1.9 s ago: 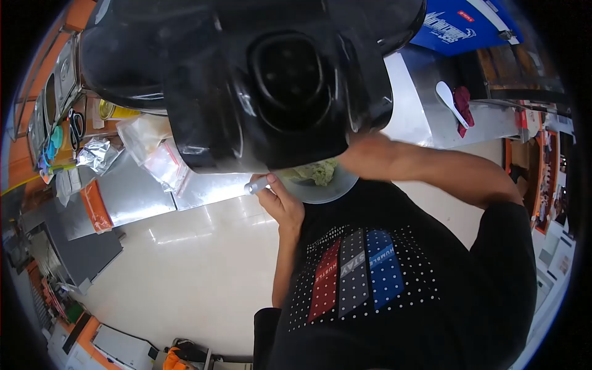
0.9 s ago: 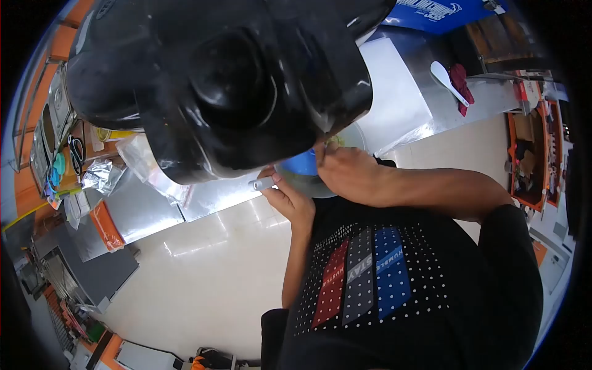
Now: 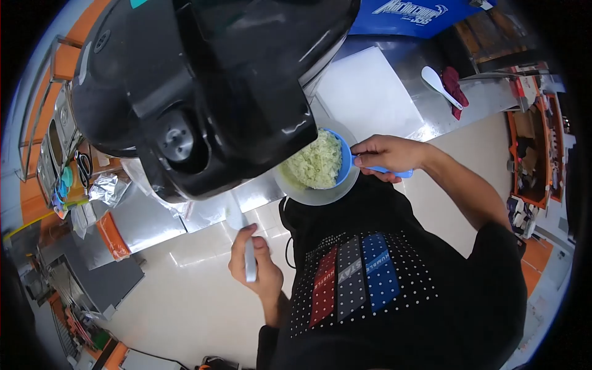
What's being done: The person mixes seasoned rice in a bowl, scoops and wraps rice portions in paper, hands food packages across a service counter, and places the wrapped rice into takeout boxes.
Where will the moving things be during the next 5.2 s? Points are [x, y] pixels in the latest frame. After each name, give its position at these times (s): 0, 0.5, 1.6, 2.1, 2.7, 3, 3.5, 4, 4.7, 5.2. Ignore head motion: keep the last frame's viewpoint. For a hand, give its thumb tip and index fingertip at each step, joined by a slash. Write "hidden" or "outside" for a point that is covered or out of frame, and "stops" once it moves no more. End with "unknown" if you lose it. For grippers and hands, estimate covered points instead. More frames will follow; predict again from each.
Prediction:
blue plastic rice scoop: [342, 159] [351, 168] [360, 166] [365, 163] [388, 135] [397, 124] [390, 117] [342, 123] [356, 145] [326, 178]
white textured rice paddle: [241, 229] [276, 201] [329, 173] [328, 171] [321, 143] [328, 142] [343, 139] [308, 162] [274, 200] [287, 190]
clear plastic tub of green rice: [315, 166] [315, 166] [315, 166] [315, 166] [315, 166] [315, 166] [315, 166] [304, 176] [288, 183] [288, 183]
molded portion of green rice: [314, 160] [328, 163] [321, 152] [350, 134] [381, 124] [394, 110] [385, 104] [334, 112] [344, 135] [309, 173]
left hand: [258, 236]/[253, 223] [292, 221]/[292, 224] [316, 197]/[314, 203] [307, 195]/[307, 200] [322, 148]/[310, 158] [335, 152]/[324, 161] [340, 141]/[331, 154] [303, 167]/[301, 182] [276, 221]/[278, 225] [296, 230]/[289, 213]
right hand: [356, 162]/[350, 168] [367, 171]/[363, 179] [366, 171]/[369, 181] [372, 167]/[366, 174] [401, 147]/[388, 143] [404, 136]/[394, 138] [394, 131]/[393, 143] [355, 137]/[354, 148] [373, 153]/[365, 158] [337, 192]/[335, 196]

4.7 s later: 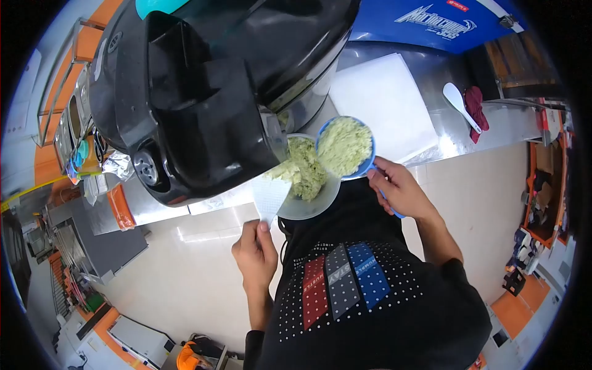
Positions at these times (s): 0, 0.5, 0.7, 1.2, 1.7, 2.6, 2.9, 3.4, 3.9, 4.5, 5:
blue plastic rice scoop: [355, 157] [319, 187] [312, 189] [316, 196] [317, 191] [331, 183] [391, 143] [393, 106] [397, 109] [392, 116] [401, 115]
white textured rice paddle: [270, 199] [283, 190] [262, 194] [290, 191] [281, 190] [262, 185] [282, 179] [287, 185] stops
molded portion of green rice: [345, 146] [304, 178] [290, 178] [300, 162] [304, 183] [315, 172] [381, 129] hidden hidden hidden hidden
left hand: [264, 220]/[267, 224] [283, 231]/[278, 214] [273, 233]/[265, 217] [273, 228]/[273, 208] [270, 223]/[263, 205] [271, 222]/[266, 207] [281, 212]/[275, 195] [381, 149]/[382, 138] [401, 82]/[391, 86] [387, 102]/[391, 87] [401, 158]/[393, 148]
right hand: [371, 169]/[364, 171] [327, 202]/[325, 205] [318, 202]/[319, 210] [321, 202]/[325, 209] [326, 201]/[326, 206] [349, 186]/[333, 186] [409, 155]/[394, 146] [405, 135]/[404, 107] [403, 136]/[400, 105] [390, 148]/[386, 126] [402, 145]/[407, 111]

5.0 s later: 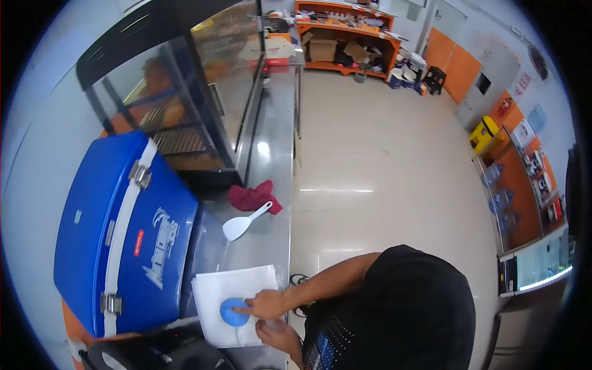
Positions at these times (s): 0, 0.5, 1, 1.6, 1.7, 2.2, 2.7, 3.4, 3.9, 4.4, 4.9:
blue plastic rice scoop: [235, 312] [228, 320] outside hidden hidden hidden hidden hidden hidden hidden hidden
bagged orange and navy takeout box: hidden hidden hidden hidden hidden [287, 23] [287, 23] [287, 23] [287, 23] [288, 23] [300, 11]
left hand: [271, 318]/[262, 321] [273, 318]/[261, 317] [272, 320]/[264, 317] [327, 178]/[323, 177] [333, 153]/[328, 154] [330, 70]/[328, 71] [325, 46]/[324, 49] [309, 29]/[308, 30] [290, 19]/[288, 20] [287, 27]/[284, 29] [295, 12]/[293, 14]
right hand: [261, 315]/[232, 306] [247, 312]/[226, 308] outside [342, 128]/[330, 134] [335, 95]/[331, 98] [380, 123]/[383, 127] [334, 52]/[334, 53] [315, 24]/[316, 25] [308, 19]/[308, 20] [292, 20]/[290, 23] [304, 9]/[301, 10]

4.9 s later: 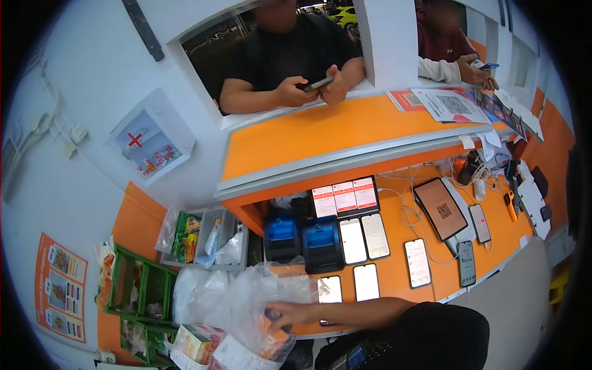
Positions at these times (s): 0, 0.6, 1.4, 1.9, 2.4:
bagged orange and navy takeout box: [256, 339] [340, 127] [337, 128] [335, 129] [315, 136]
left hand: [238, 369]/[236, 364] [264, 332]/[259, 325] unknown
right hand: [268, 329]/[257, 310] [354, 132]/[377, 128] unknown

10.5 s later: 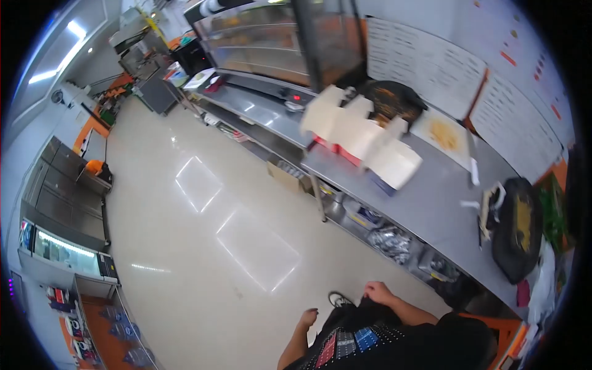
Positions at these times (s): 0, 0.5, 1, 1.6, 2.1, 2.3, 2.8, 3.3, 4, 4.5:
left hand: [315, 310]/[318, 306] [221, 225]/[225, 229] [163, 137]/[164, 139] [190, 85]/[193, 82] [187, 79]/[189, 79] [187, 79]/[189, 79] [191, 78]/[192, 79] [193, 84]/[196, 79] [192, 80]/[192, 80] [197, 84]/[198, 80]
right hand: [366, 288]/[364, 291] [271, 190]/[277, 193] [186, 106]/[187, 106] [200, 83]/[201, 81] [197, 76]/[198, 77] [198, 75]/[199, 76] [201, 75]/[203, 76] [202, 80]/[205, 75] [203, 75]/[205, 77] [186, 62]/[190, 62]

